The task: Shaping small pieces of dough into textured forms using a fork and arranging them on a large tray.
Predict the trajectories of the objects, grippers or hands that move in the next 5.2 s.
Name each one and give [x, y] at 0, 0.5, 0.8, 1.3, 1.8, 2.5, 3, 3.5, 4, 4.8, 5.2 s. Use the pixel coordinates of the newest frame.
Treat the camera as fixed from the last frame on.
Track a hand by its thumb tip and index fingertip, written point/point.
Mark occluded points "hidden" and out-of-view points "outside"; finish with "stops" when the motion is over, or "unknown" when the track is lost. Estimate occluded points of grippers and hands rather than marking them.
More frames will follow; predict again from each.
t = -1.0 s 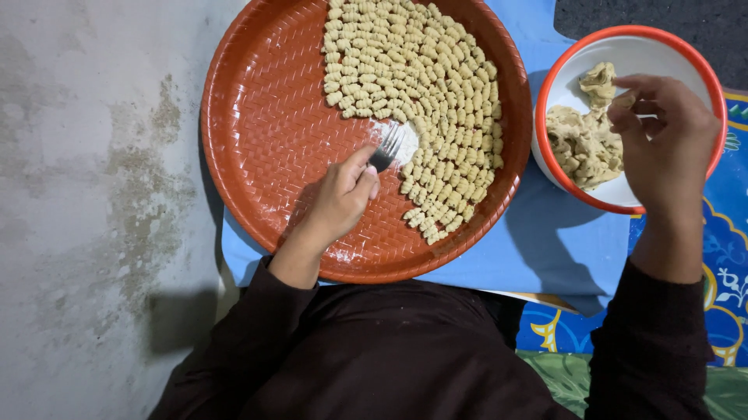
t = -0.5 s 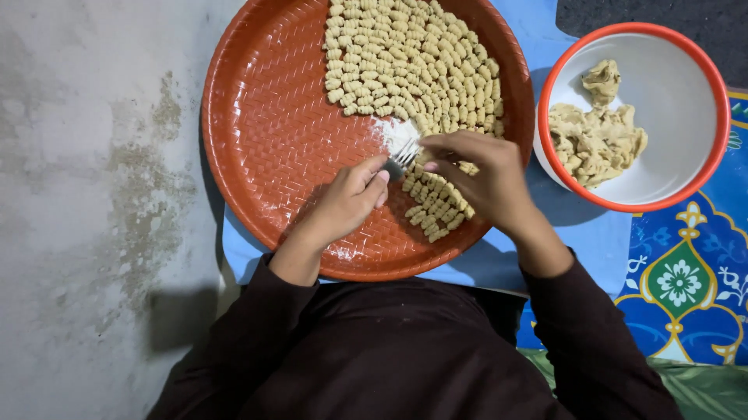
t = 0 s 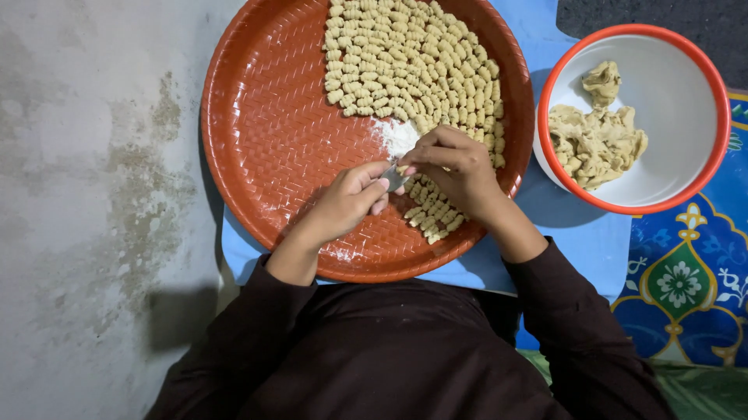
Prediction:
small dough piece: [402, 170] [399, 172] [398, 173] [399, 176] [400, 175] [396, 174] hidden hidden hidden [414, 154] [411, 173]
left hand: [390, 181]/[410, 180] [395, 177]/[402, 188] [391, 180]/[397, 194] [392, 180]/[397, 200] [394, 189]/[397, 200] [397, 178]/[399, 193] [383, 181]/[401, 183] [381, 182]/[398, 183] [383, 184]/[397, 190] [388, 186]/[406, 179] [388, 186]/[408, 178]
right hand: [406, 166]/[405, 161] [405, 169]/[401, 166] [397, 180]/[401, 150] [405, 159]/[401, 166] [410, 155]/[407, 164] [403, 161]/[405, 163] [397, 166]/[397, 154] [398, 161]/[394, 158] [405, 155]/[398, 155] [411, 152]/[405, 141] [424, 137]/[414, 126]

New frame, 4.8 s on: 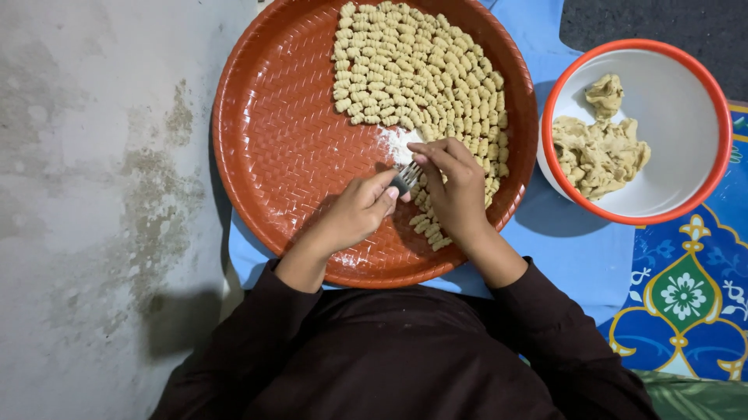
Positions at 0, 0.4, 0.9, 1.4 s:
metal fork: [402, 182] [405, 180] [382, 157] [382, 159]
small dough piece: [420, 159] [416, 177] [411, 200] hidden
left hand: [393, 191]/[411, 184] [393, 190]/[412, 183] [376, 165]/[394, 162] [376, 168]/[394, 170]
right hand: [416, 157]/[410, 146] [430, 143]/[420, 131] [414, 203]/[412, 190] [417, 211]/[405, 200]

